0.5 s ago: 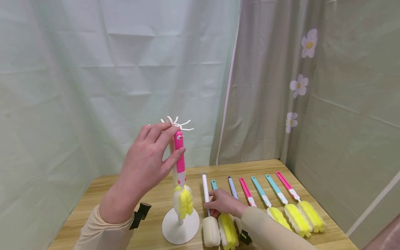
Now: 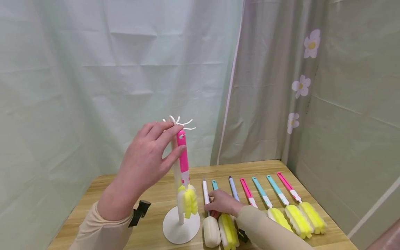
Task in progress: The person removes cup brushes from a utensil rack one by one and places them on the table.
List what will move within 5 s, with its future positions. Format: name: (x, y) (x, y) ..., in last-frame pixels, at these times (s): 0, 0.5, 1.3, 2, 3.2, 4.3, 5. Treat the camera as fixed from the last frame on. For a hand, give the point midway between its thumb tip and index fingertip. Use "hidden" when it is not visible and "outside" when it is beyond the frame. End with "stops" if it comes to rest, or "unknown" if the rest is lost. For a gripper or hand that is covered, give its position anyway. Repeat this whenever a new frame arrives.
pink-handled cup brush with yellow sponge: (185, 175) (185, 175) (185, 175) (185, 175) (192, 173) (194, 172) (195, 171)
right hand: (199, 208) (199, 206) (198, 190) (191, 176) (179, 175) (180, 175) (182, 173)

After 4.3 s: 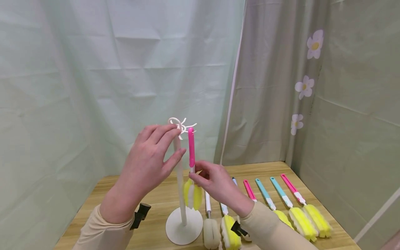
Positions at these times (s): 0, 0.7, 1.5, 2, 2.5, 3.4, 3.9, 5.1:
pink-handled cup brush with yellow sponge: (193, 170) (194, 168) (196, 167) (201, 163) (208, 172) (196, 197) (195, 206) (196, 214)
right hand: (182, 175) (183, 172) (185, 171) (189, 168) (196, 175) (185, 195) (185, 203) (187, 210)

